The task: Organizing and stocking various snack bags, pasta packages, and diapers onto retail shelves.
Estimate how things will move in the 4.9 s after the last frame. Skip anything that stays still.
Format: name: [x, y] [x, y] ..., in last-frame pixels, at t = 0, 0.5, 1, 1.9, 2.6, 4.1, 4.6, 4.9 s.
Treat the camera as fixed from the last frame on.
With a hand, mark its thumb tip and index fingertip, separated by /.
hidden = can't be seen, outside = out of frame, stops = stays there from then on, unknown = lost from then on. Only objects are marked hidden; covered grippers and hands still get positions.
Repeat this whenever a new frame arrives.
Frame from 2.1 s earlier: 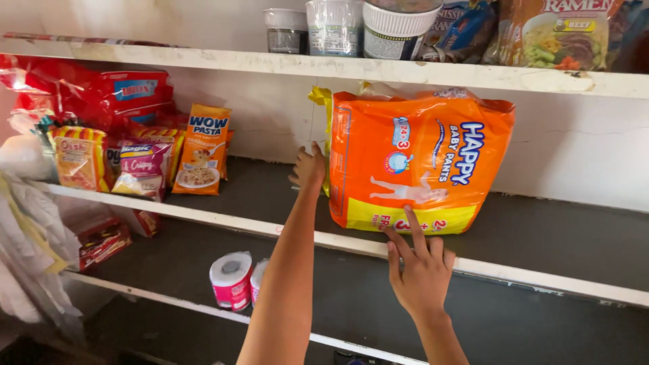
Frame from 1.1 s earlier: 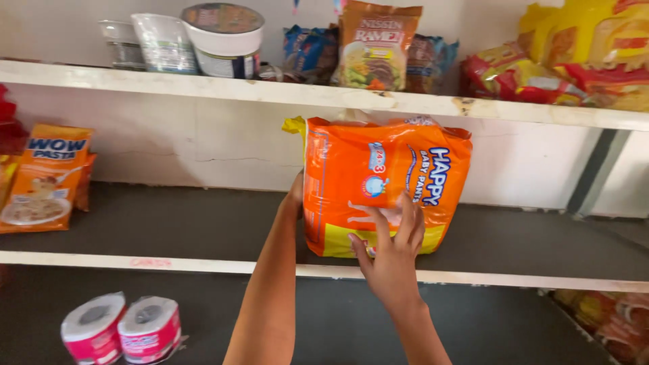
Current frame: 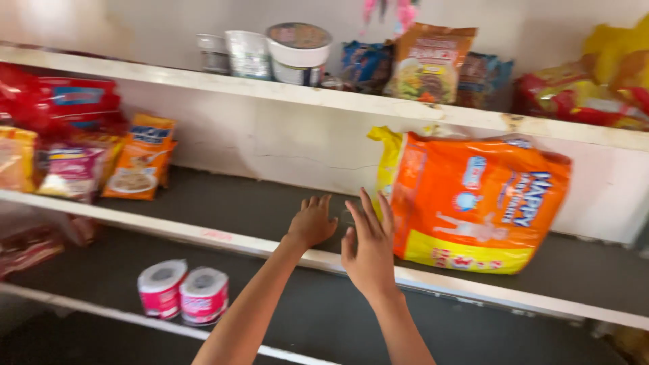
orange Wow Pasta carbonara packet: [142, 157] [142, 157] [140, 155] [231, 143] [262, 148] hidden hidden hidden
left hand: [336, 222]/[326, 194] [210, 214]/[204, 184] [167, 200]/[154, 177] [177, 207]/[180, 190] [235, 201]/[228, 189] outside outside outside
right hand: [354, 231]/[352, 202] [220, 229]/[222, 195] [157, 204]/[162, 192] [238, 171]/[251, 162] [274, 173]/[286, 159] outside outside outside

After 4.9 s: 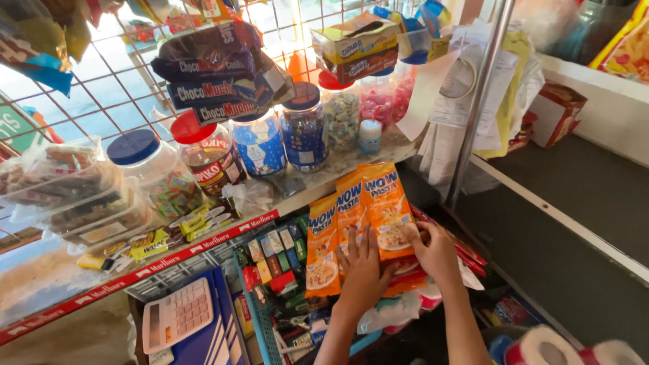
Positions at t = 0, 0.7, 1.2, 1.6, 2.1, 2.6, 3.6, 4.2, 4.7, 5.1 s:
orange Wow Pasta carbonara packet: [388, 211] [397, 217] [444, 228] [512, 260] [523, 271] [566, 273] outside outside outside outside
left hand: [396, 266]/[368, 229] [395, 255]/[380, 233] [428, 269]/[414, 247] [507, 318]/[494, 287] [483, 299]/[490, 288] [505, 286]/[525, 288] outside outside outside outside
right hand: [408, 228]/[419, 225] [418, 239]/[425, 243] [454, 269]/[456, 248] [520, 294]/[515, 291] [525, 305]/[522, 293] [586, 318]/[568, 303] outside outside outside outside

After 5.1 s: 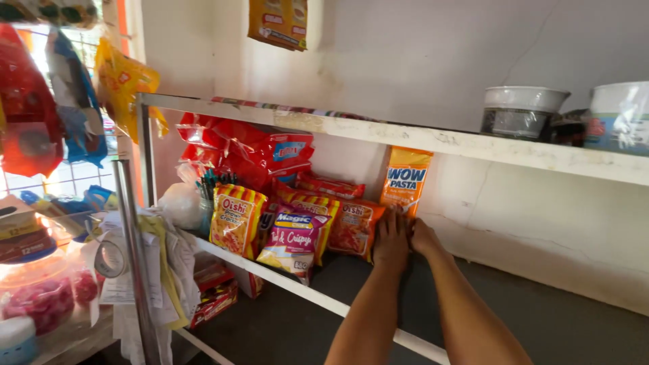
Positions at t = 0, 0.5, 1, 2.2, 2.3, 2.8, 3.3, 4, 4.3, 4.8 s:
orange Wow Pasta carbonara packet: hidden hidden hidden outside outside outside [201, 330] [431, 217] [412, 196] [406, 192]
left hand: [405, 240]/[406, 215] [405, 242]/[402, 213] [403, 249]/[400, 223] outside outside outside outside/[190, 339] [402, 275]/[401, 236] [407, 273]/[389, 242] [405, 270]/[390, 244]
right hand: [407, 232]/[412, 226] [412, 227]/[413, 221] [411, 242]/[413, 230] outside outside outside outside/[216, 356] [434, 253]/[454, 236] [418, 223]/[435, 211] [399, 222]/[430, 218]

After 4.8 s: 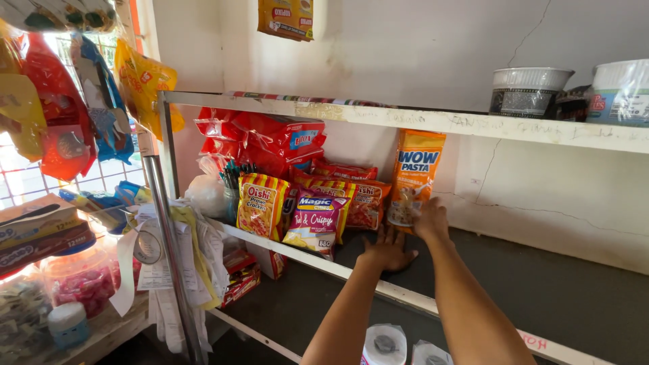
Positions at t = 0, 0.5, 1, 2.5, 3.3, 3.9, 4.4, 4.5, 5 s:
orange Wow Pasta carbonara packet: [415, 180] [418, 177] [399, 173] stops
orange Wow Pasta carbonara packet: outside outside outside outside [265, 334] [475, 208] [424, 181] [420, 180] [412, 177]
left hand: [417, 253]/[402, 230] [409, 238]/[400, 224] [314, 305]/[316, 286] outside outside [405, 254]/[409, 235] [408, 254]/[386, 224] [409, 253]/[387, 223] [400, 249]/[378, 222]
right hand: [410, 209]/[438, 204] [408, 196]/[410, 188] [336, 266]/[327, 266] outside outside/[277, 363] [467, 238]/[473, 224] [420, 204]/[429, 190] [419, 203]/[427, 191] [397, 194]/[404, 188]

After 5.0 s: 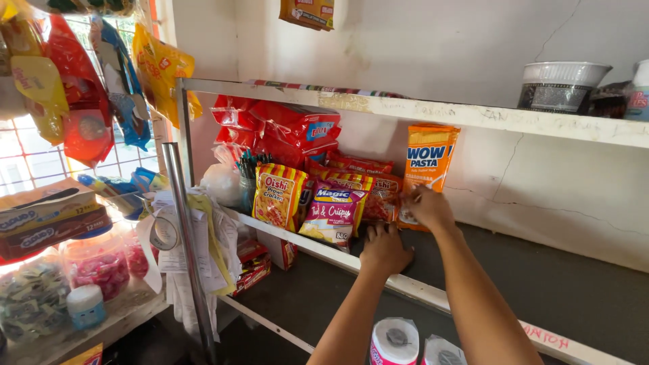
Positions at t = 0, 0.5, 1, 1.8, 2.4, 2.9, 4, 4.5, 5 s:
red Wow Pasta spaghetti packet: [86, 358] [86, 358] [86, 358] [86, 358] [86, 358] [86, 358] outside [219, 314] [507, 232]
left hand: [412, 250]/[389, 221] [398, 240]/[385, 223] [396, 231]/[371, 205] [410, 250]/[406, 229] [403, 230]/[395, 210] [329, 303]/[334, 281] outside outside/[201, 333] [458, 276]/[459, 253]
right hand: [409, 194]/[417, 187] [395, 213]/[395, 209] [394, 214]/[390, 202] [424, 207]/[436, 198] [419, 191]/[434, 180] [354, 269]/[364, 252] outside [224, 352]/[235, 335] [491, 252]/[519, 238]

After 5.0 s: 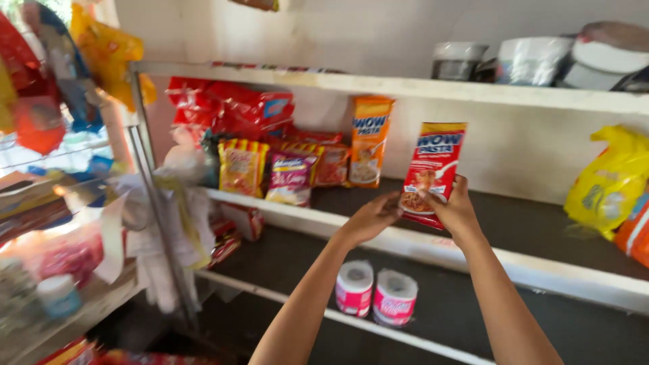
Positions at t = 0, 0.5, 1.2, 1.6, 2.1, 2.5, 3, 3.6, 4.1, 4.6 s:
red Wow Pasta spaghetti packet: [432, 174] [419, 149] [401, 141] [405, 140] [405, 137] [405, 138] [404, 139] [408, 133] hidden hidden
red Wow Pasta spaghetti packet: [67, 355] [67, 355] [67, 355] [67, 355] [67, 355] [67, 355] [67, 355] [67, 355] [67, 355] outside
left hand: [400, 213]/[400, 196] [402, 204]/[389, 186] [398, 201]/[391, 189] [403, 200]/[394, 189] [402, 200]/[393, 187] [404, 199]/[395, 186] [402, 198]/[392, 184] [383, 193]/[379, 169] [207, 324]/[193, 290] outside
right hand: [422, 191]/[441, 178] [423, 168]/[431, 160] [405, 155]/[406, 145] [406, 173]/[403, 144] [393, 171]/[392, 149] [402, 180]/[407, 153] [399, 179]/[395, 158] [392, 183]/[388, 165] [202, 301]/[186, 284] outside

